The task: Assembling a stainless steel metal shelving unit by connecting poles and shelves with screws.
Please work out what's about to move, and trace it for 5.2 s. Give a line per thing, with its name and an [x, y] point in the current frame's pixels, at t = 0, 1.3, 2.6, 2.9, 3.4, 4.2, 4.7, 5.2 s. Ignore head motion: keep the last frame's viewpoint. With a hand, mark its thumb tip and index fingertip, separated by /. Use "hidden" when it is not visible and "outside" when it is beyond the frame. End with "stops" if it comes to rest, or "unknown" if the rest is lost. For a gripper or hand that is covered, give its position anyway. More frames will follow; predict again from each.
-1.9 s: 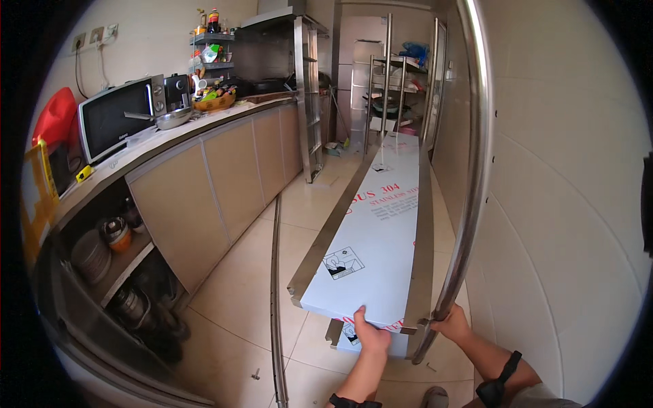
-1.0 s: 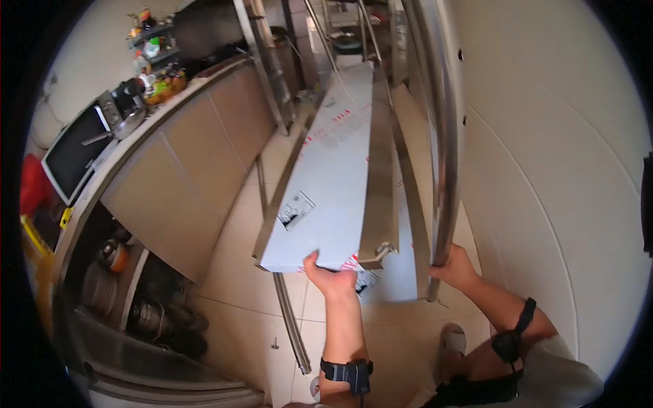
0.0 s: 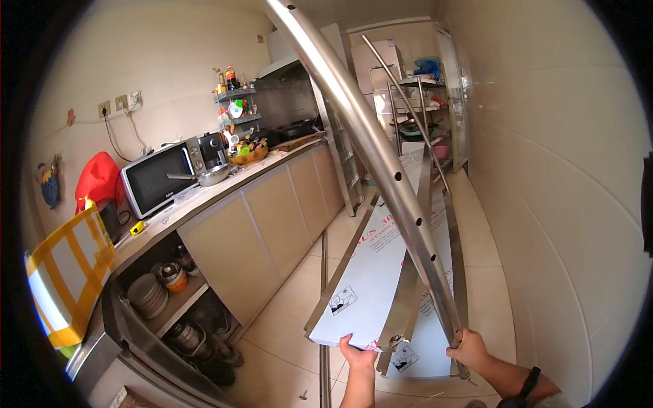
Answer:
partly assembled stainless steel shelving unit: [393, 250] [408, 245] [402, 261] [408, 260] [410, 259] [416, 261] stops
left hand: [350, 335]/[352, 324] [354, 347]/[355, 338] [338, 352]/[342, 345] [339, 352]/[346, 345] [339, 357]/[349, 355] [343, 354]/[353, 351] [348, 357]/[359, 354] [348, 360]/[359, 359]
right hand: [449, 351]/[457, 338] [447, 336]/[450, 328] [436, 333]/[438, 325] [430, 333]/[431, 325] [428, 334]/[431, 323] [423, 324]/[426, 323] stops

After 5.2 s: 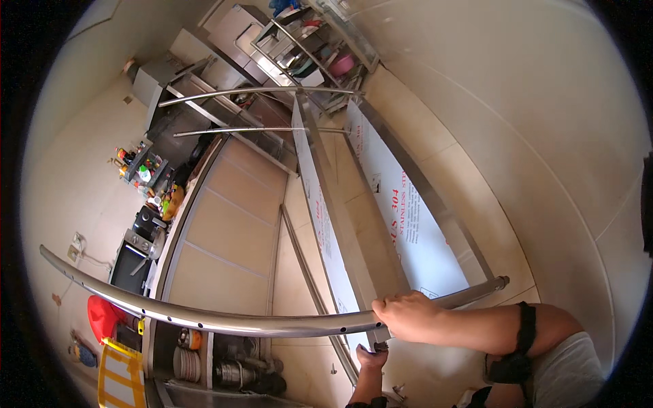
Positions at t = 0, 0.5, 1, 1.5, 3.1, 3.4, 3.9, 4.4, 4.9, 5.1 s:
partly assembled stainless steel shelving unit: [365, 214] [367, 214] [370, 217] [376, 219] [377, 217] [382, 215] [386, 212] [385, 211] [385, 237] [384, 245]
left hand: [361, 343]/[372, 337] [363, 343]/[374, 336] [372, 337]/[378, 328] [374, 331]/[381, 322] stops
right hand: [391, 316]/[391, 309] [388, 314]/[391, 309] [391, 315]/[395, 310] [395, 312]/[398, 306] [402, 307]/[401, 302] [398, 309]/[398, 303] [388, 311]/[390, 306] [390, 318]/[384, 310] [405, 320]/[392, 306] [405, 319]/[388, 305]

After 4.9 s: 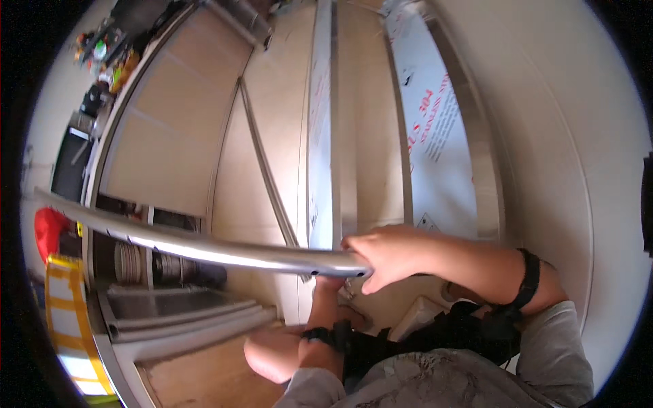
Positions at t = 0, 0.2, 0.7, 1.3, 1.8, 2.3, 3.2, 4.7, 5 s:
partly assembled stainless steel shelving unit: [372, 133] [367, 143] [373, 156] [380, 161] [406, 143] [415, 143] [391, 91] [407, 110] [396, 119]
teal plastic basin: hidden hidden hidden hidden hidden hidden [492, 168] [487, 170] [498, 190]
left hand: [320, 254]/[336, 246] [325, 253]/[338, 249] [332, 259]/[341, 254] [360, 280]/[368, 279] [452, 264]/[454, 262] [459, 278]/[478, 290] [457, 267]/[475, 278] [446, 263]/[469, 275] [436, 272]/[454, 285]
right hand: [370, 289]/[354, 253] [370, 292]/[347, 252] [421, 294]/[388, 239] [484, 239]/[462, 194] [531, 229]/[528, 228] [530, 275]/[535, 267] [511, 285]/[509, 268] [489, 221]/[488, 196] [504, 241]/[504, 213]

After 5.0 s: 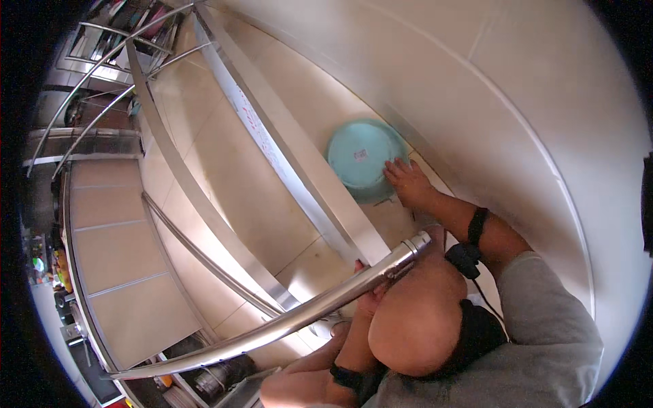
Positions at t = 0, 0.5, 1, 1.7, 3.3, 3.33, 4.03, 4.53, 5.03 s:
partly assembled stainless steel shelving unit: [240, 173] [248, 163] [250, 177] [289, 220] [273, 211] [276, 206] [280, 224] [248, 190] [248, 190]
teal plastic basin: [366, 160] [388, 151] stops
white box with yellow tape: [341, 324] [341, 324] [341, 324] [420, 317] [418, 343] stops
left hand: [357, 264]/[379, 265] [370, 249]/[387, 244] [377, 245]/[390, 243] [431, 298]/[420, 289] [404, 292]/[399, 292] [403, 291]/[398, 290] [345, 294]/[340, 291] [357, 297]/[357, 290] [326, 316]/[326, 313]
right hand: [405, 193]/[388, 170] [502, 259]/[495, 233] [406, 317]/[406, 293] [366, 291]/[342, 264] [348, 295]/[330, 276] [349, 293]/[331, 274] [338, 320]/[298, 289] [356, 396]/[344, 384] outside/[384, 407]

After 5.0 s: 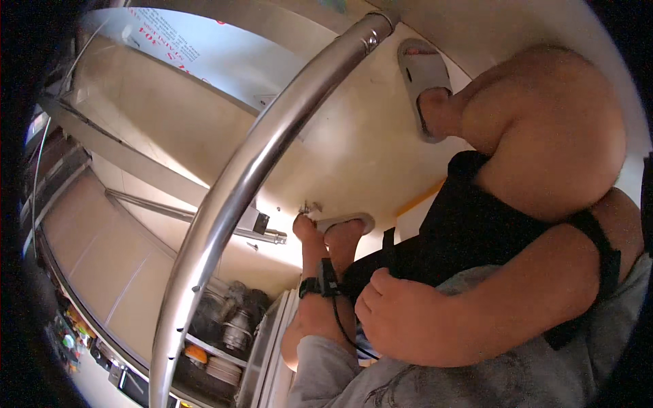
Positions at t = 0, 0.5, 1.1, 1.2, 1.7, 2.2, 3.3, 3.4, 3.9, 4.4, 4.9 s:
partly assembled stainless steel shelving unit: [163, 107] [163, 107] [163, 107] [163, 107] [142, 104] [127, 94] [167, 82] [166, 85] [181, 90] [199, 102] [176, 89]
L-shaped hex key: hidden hidden hidden hidden hidden hidden [344, 38] [344, 38] [336, 41] [431, 44] [403, 26]
left hand: [309, 211]/[308, 208] [353, 195]/[349, 189] [344, 182]/[341, 180] [337, 185]/[334, 183] [334, 188]/[329, 183] [342, 99]/[362, 75] [313, 120]/[326, 99] [313, 119]/[327, 98] [318, 110]/[346, 91] [324, 88]/[338, 73] [343, 140]/[341, 126]
right hand: [396, 318]/[385, 298] [411, 305]/[403, 292] [443, 336]/[404, 313] [483, 320]/[440, 291] [401, 10]/[388, 15] [371, 34]/[360, 38] [382, 59]/[379, 58] [380, 61]/[378, 58] [344, 50]/[346, 49] [431, 40]/[429, 40] [404, 16]/[394, 25]

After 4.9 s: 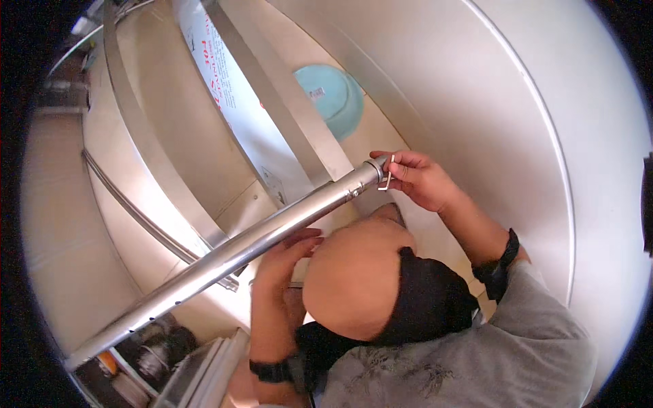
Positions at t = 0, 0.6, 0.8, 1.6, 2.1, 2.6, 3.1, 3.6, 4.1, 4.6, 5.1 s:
partly assembled stainless steel shelving unit: [199, 128] [175, 109] [176, 107] [178, 111] [177, 120] [178, 123] stops
L-shaped hex key: [389, 174] [363, 204] [361, 201] [361, 200] [347, 188] [361, 196] [362, 194] [351, 191] [355, 195] [359, 196] [357, 191]
left hand: [312, 240]/[312, 227] [152, 314]/[146, 304] [162, 329]/[152, 318] [163, 323]/[154, 310] stops
right hand: [393, 164]/[382, 166] [364, 196]/[360, 200] [360, 206]/[354, 203] [355, 188]/[355, 198] [352, 200]/[356, 195] [374, 183]/[363, 188] [368, 192]/[359, 191] [364, 200]/[360, 189] [369, 193]/[355, 185] [365, 203]/[371, 204] [371, 193]/[368, 186]

